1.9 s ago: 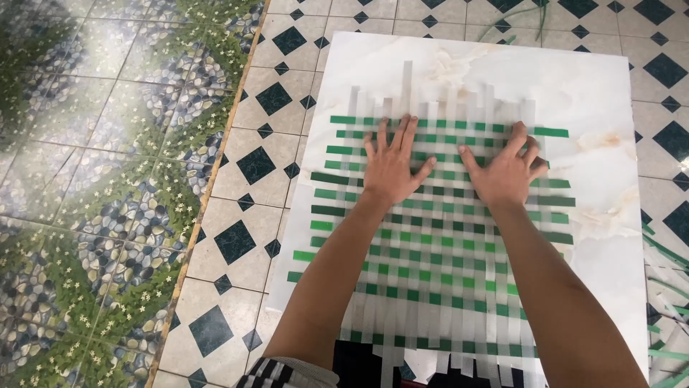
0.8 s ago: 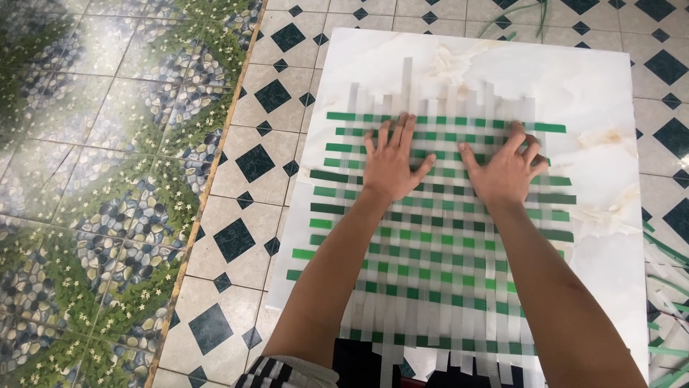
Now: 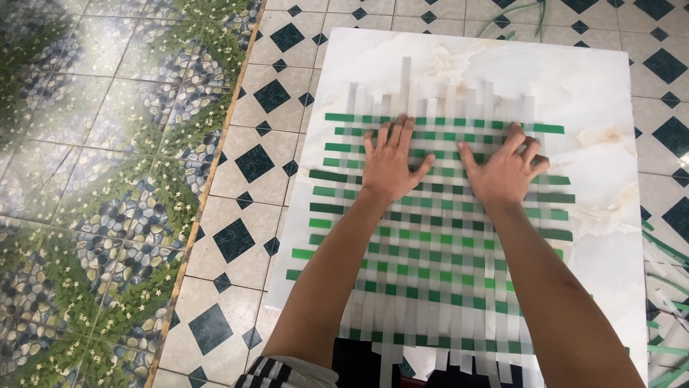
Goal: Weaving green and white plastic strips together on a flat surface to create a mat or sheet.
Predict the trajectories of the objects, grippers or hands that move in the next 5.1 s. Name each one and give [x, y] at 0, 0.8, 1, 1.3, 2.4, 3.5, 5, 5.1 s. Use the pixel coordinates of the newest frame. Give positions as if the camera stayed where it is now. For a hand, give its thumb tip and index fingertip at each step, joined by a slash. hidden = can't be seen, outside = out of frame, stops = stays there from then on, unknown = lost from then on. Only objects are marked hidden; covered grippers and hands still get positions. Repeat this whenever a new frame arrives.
left hand: [433, 157]/[412, 119] [434, 158]/[413, 115] [435, 159]/[413, 114] [437, 159]/[417, 111] [441, 143]/[414, 105] [441, 138]/[417, 107] [441, 139]/[415, 114] [441, 139]/[415, 114]
right hand: [460, 145]/[513, 128] [461, 149]/[496, 110] [461, 149]/[501, 108] [460, 150]/[502, 106] [461, 145]/[510, 101] [464, 143]/[508, 108] [464, 142]/[501, 122] [464, 142]/[502, 122]

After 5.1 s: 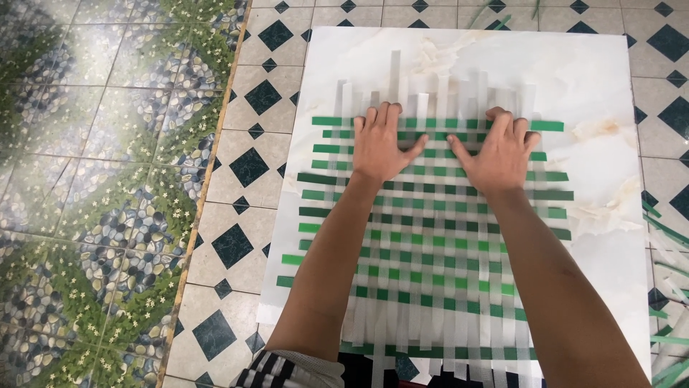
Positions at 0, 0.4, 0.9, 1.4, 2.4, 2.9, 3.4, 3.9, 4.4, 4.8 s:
right hand: [453, 140]/[490, 118] [453, 141]/[490, 119] [455, 140]/[492, 112] [454, 140]/[492, 115] [457, 139]/[492, 117] [464, 133]/[492, 118] [474, 132]/[490, 111] stops

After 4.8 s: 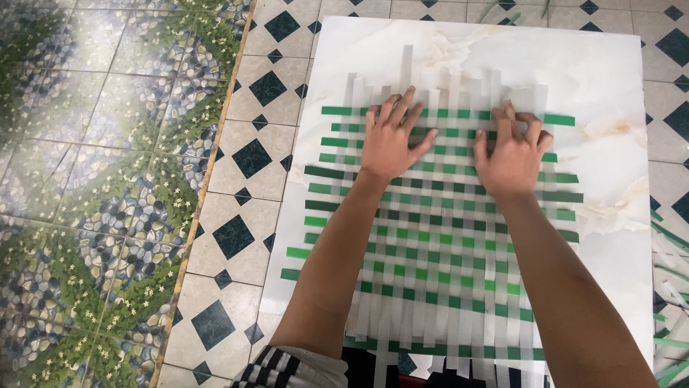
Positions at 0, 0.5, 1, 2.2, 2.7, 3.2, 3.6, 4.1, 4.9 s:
left hand: [435, 130]/[420, 108] [434, 132]/[418, 109] [434, 130]/[418, 111] [434, 128]/[423, 92] [435, 129]/[419, 110] [420, 154]/[418, 109] [341, 337]/[348, 299] [357, 356]/[375, 298] [351, 362]/[376, 304]
right hand: [482, 132]/[496, 111] [479, 132]/[494, 114] [481, 132]/[493, 115] [485, 131]/[499, 108] [485, 132]/[495, 116] [507, 157]/[548, 120] [549, 374]/[544, 338] [425, 366]/[420, 296] [427, 363]/[424, 291]

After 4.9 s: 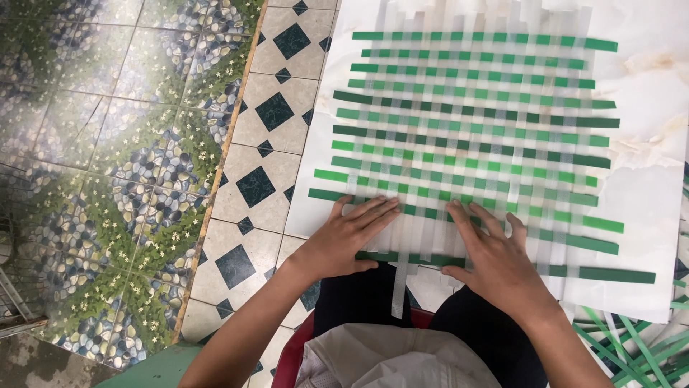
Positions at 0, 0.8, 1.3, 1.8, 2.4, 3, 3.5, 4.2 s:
long dark green plastic strip: [465, 263] [468, 263] [468, 264] [469, 265] [470, 265] [470, 263] [472, 257] [473, 251]
left hand: [373, 266]/[401, 211] [365, 258]/[371, 251] [365, 259]/[370, 253] [366, 257]/[372, 250] [365, 257]/[375, 243] [369, 253]/[380, 232] [373, 256]/[376, 216] [372, 257]/[375, 214]
right hand: [446, 271]/[448, 202] [442, 271]/[447, 201] [444, 272]/[447, 203] [446, 273]/[448, 204] [445, 274]/[449, 205] [446, 269]/[448, 206] [450, 263]/[451, 208] [457, 252]/[449, 213]

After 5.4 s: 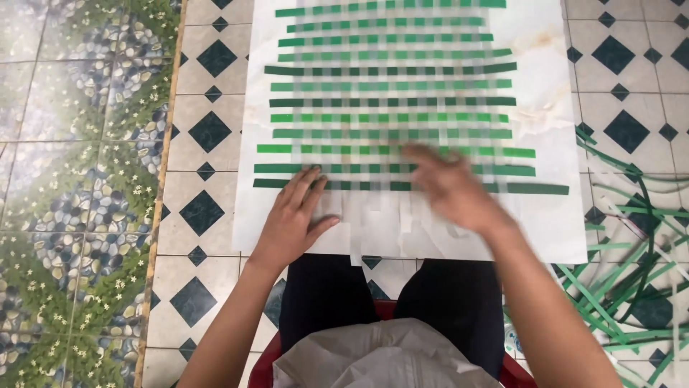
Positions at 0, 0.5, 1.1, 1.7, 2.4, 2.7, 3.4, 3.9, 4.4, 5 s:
long dark green plastic strip: [407, 186] [408, 203] [406, 234] [406, 235] [322, 295] [295, 114] [355, 117] [345, 147] stops
left hand: [339, 220]/[326, 181] [335, 215]/[321, 209] [335, 234]/[310, 227] [341, 241]/[327, 229] [168, 312]/[176, 298] [264, 209]/[264, 193] [439, 132]/[433, 105] [491, 97]/[471, 49] [485, 100]/[465, 51] [480, 93]/[465, 53]
right hand: [422, 174]/[398, 159] [527, 217]/[516, 196] [562, 240]/[556, 236] [508, 275]/[503, 294] [512, 278]/[502, 284] [519, 270]/[516, 287] [527, 175]/[531, 170] [513, 39]/[507, 20] [475, 39]/[486, 24] [522, 12]/outside

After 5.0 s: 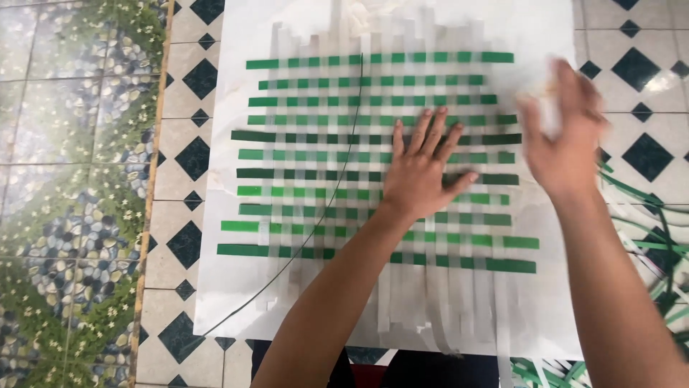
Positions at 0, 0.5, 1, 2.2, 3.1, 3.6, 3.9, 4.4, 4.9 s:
translucent white plastic strip: [498, 239] [498, 239] [496, 238] [494, 208] [492, 198] [491, 187] [492, 184] [491, 168] [488, 160]
left hand: [477, 176]/[461, 123] [479, 177]/[464, 126] [477, 179]/[465, 127] [494, 144]/[459, 116] [464, 121]/[460, 124] [507, 130]/[460, 125] [501, 122]/[461, 121] [462, 116]/[454, 116] [498, 133]/[459, 132]
right hand: [526, 100]/[556, 60] [502, 338]/[513, 330] [508, 327]/[502, 312] [507, 313]/[507, 294] [518, 327]/[513, 311] [516, 310]/[515, 293] [516, 304]/[517, 288] [514, 310]/[516, 287] [511, 318]/[509, 311]

